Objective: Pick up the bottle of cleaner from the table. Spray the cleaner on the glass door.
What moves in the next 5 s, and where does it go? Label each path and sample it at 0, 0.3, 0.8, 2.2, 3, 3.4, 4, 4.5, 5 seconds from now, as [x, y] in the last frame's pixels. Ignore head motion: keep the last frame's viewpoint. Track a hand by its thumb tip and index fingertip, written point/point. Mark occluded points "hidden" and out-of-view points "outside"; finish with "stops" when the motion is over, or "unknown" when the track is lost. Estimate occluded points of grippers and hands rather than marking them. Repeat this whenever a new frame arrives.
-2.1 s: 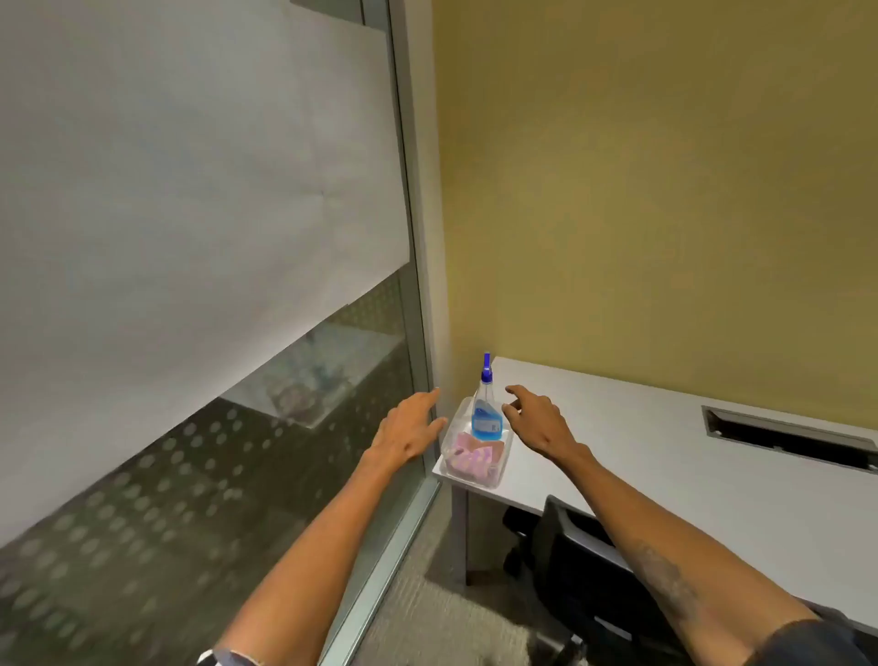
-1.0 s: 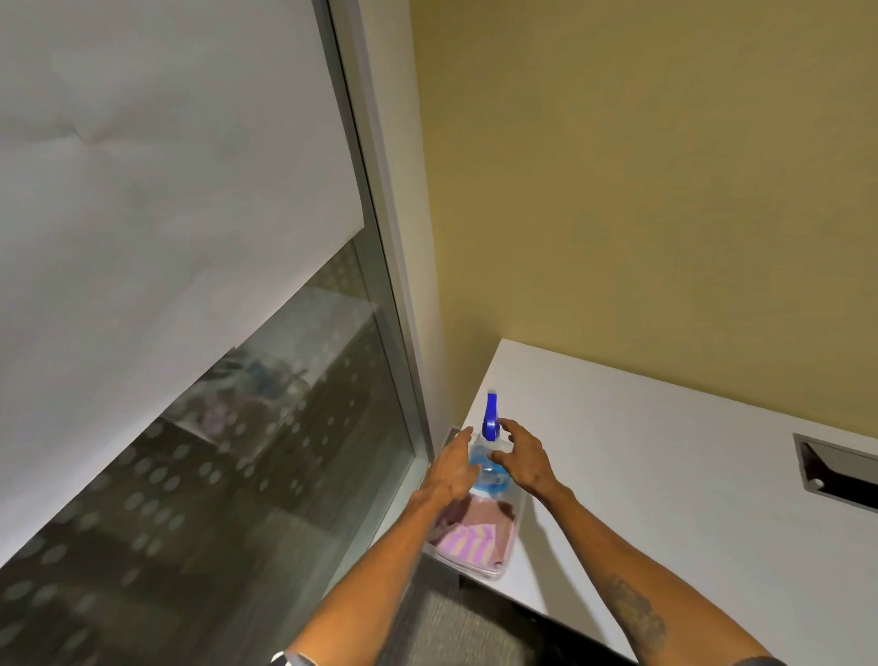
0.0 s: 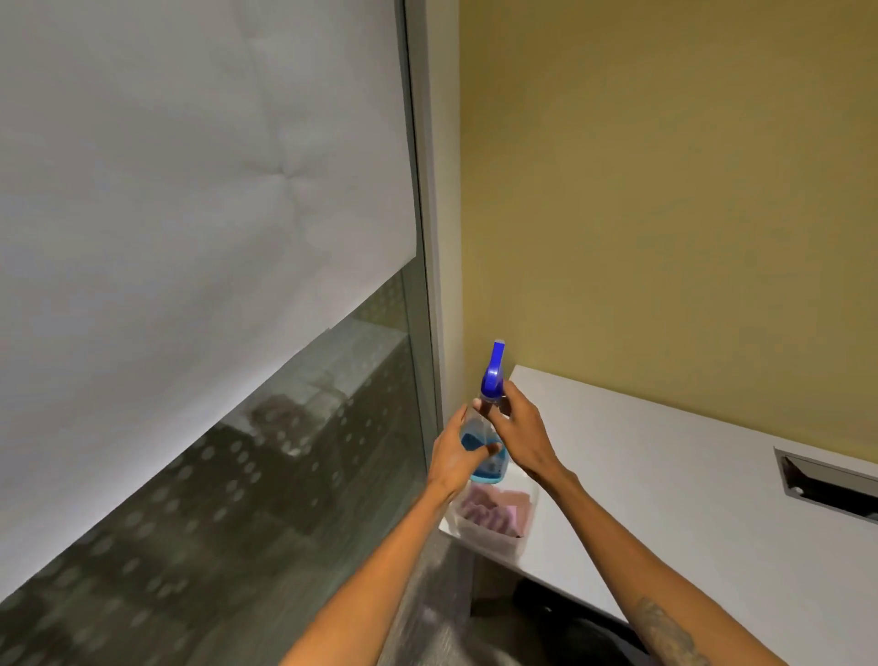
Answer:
spray bottle of blue cleaner: [486, 428] [399, 467] outside hidden hidden hidden hidden hidden hidden
left hand: [494, 448]/[466, 412] [428, 492]/[404, 453] outside unknown
right hand: [475, 401]/[478, 395] [390, 415]/[394, 394] outside unknown

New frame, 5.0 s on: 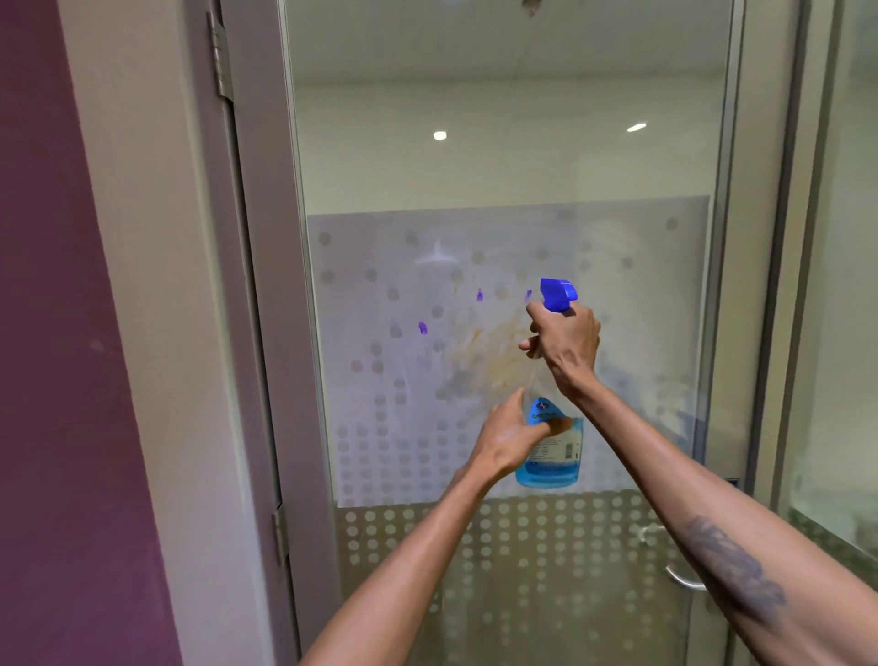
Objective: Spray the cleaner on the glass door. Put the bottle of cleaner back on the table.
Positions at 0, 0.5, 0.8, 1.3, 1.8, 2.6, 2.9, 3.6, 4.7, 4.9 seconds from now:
spray bottle of blue cleaner: [549, 401] [590, 410] [588, 422] [698, 469] outside outside outside outside outside outside
left hand: [569, 419]/[543, 417] [608, 428]/[578, 428] [608, 444]/[579, 442] [722, 493]/[693, 485] outside outside outside outside outside outside
right hand: [536, 311]/[535, 325] [583, 318]/[584, 336] [577, 332]/[579, 340] [695, 400]/[708, 390] outside outside outside outside outside outside

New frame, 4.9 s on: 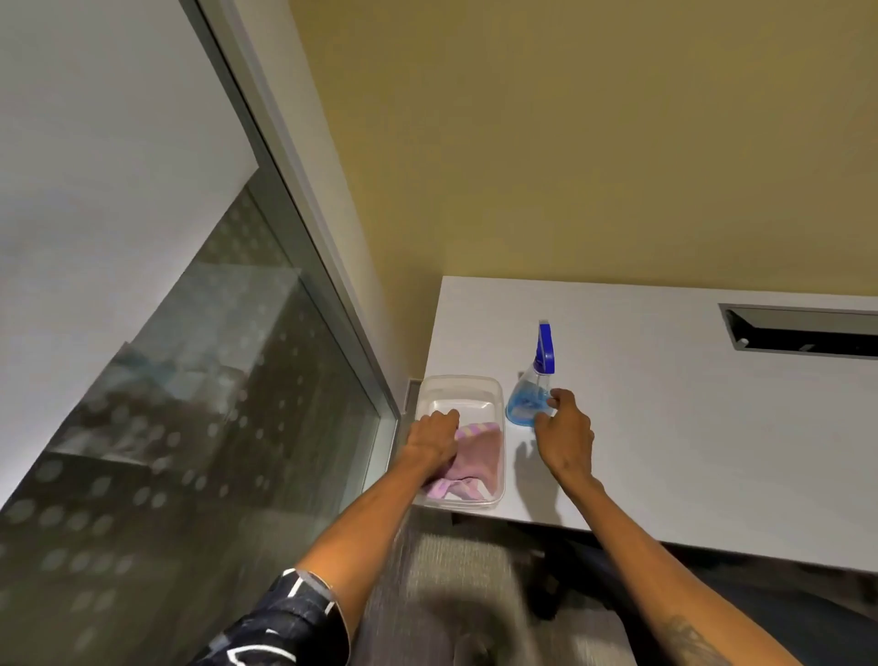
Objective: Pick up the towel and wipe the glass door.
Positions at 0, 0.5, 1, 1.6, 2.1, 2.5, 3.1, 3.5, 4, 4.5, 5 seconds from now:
pink and white striped towel: [466, 464] [460, 478] outside hidden hidden hidden hidden hidden hidden hidden hidden
left hand: [448, 436]/[449, 421] [446, 478]/[449, 443] outside unknown
right hand: [542, 414]/[551, 397] [445, 476]/[454, 414] outside unknown

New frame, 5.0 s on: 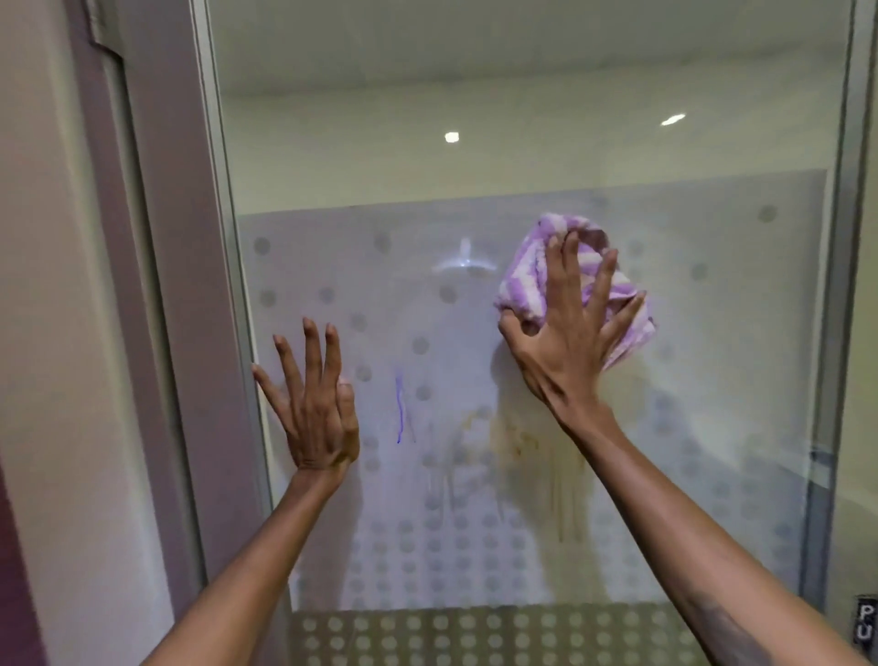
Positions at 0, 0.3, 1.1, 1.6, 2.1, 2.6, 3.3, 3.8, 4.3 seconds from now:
pink and white striped towel: [572, 290] [482, 305] [446, 414] [543, 323] [583, 445] [492, 443] [572, 386] [564, 552] [693, 439]
right hand: [505, 309]/[561, 241] [409, 332]/[431, 280] [398, 445]/[397, 397] [491, 315]/[510, 268] [544, 461]/[543, 414] [459, 479]/[440, 435] [517, 415]/[506, 370] [549, 595]/[517, 576] [633, 428]/[655, 384]

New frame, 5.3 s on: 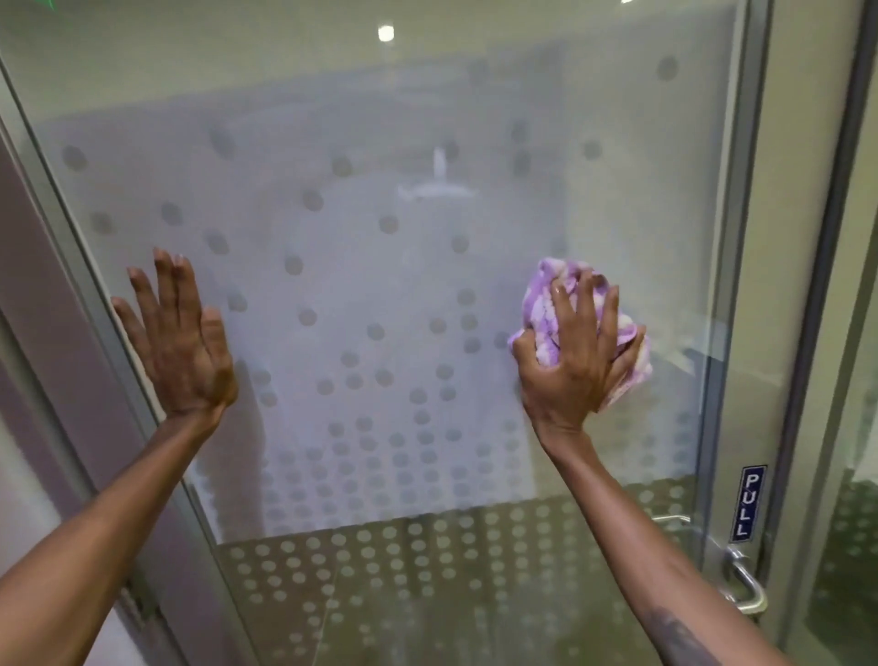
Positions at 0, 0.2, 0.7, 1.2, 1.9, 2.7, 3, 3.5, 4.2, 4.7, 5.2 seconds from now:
pink and white striped towel: [579, 328] [586, 252] [445, 159] [256, 171] [335, 169] [337, 297] [333, 383] [314, 481] [510, 486] [633, 334] [597, 173]
right hand: [529, 324]/[561, 276] [540, 233]/[584, 180] [374, 162]/[394, 86] [181, 192]/[169, 127] [310, 226]/[281, 196] [292, 314]/[271, 276] [285, 409]/[263, 377] [291, 539]/[269, 515] [494, 525]/[471, 513] [582, 341]/[589, 296] [528, 173]/[554, 103]

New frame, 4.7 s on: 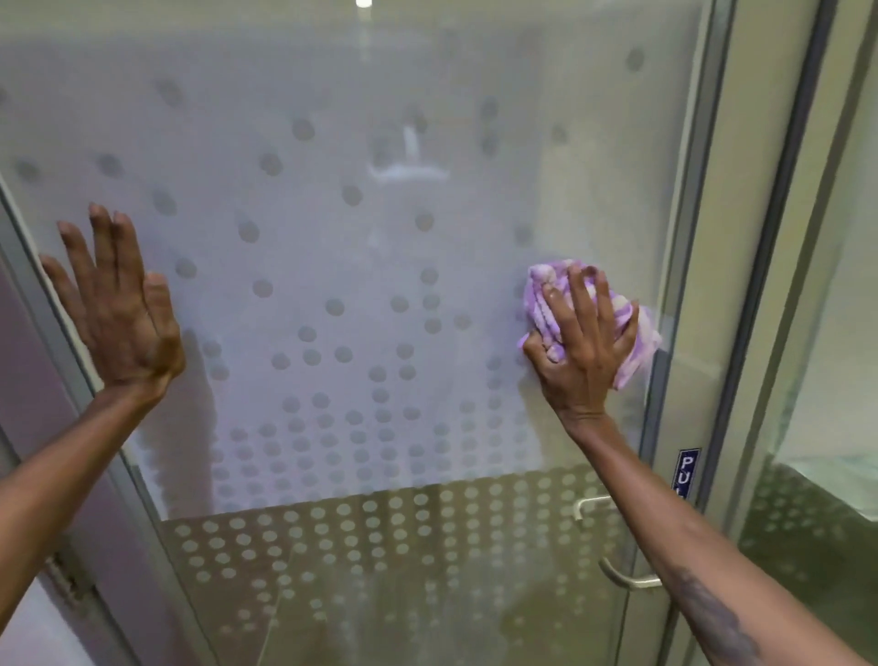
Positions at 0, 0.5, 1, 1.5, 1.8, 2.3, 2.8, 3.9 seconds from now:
pink and white striped towel: [589, 321] [562, 159] [328, 114] [321, 358] [334, 200] [94, 106] [464, 164] [471, 337]
right hand: [540, 327]/[549, 282] [496, 153]/[524, 83] [261, 129]/[254, 61] [295, 393]/[263, 356] [291, 212]/[267, 152] [63, 180]/[37, 139] [418, 194]/[412, 150] [439, 371]/[429, 332]

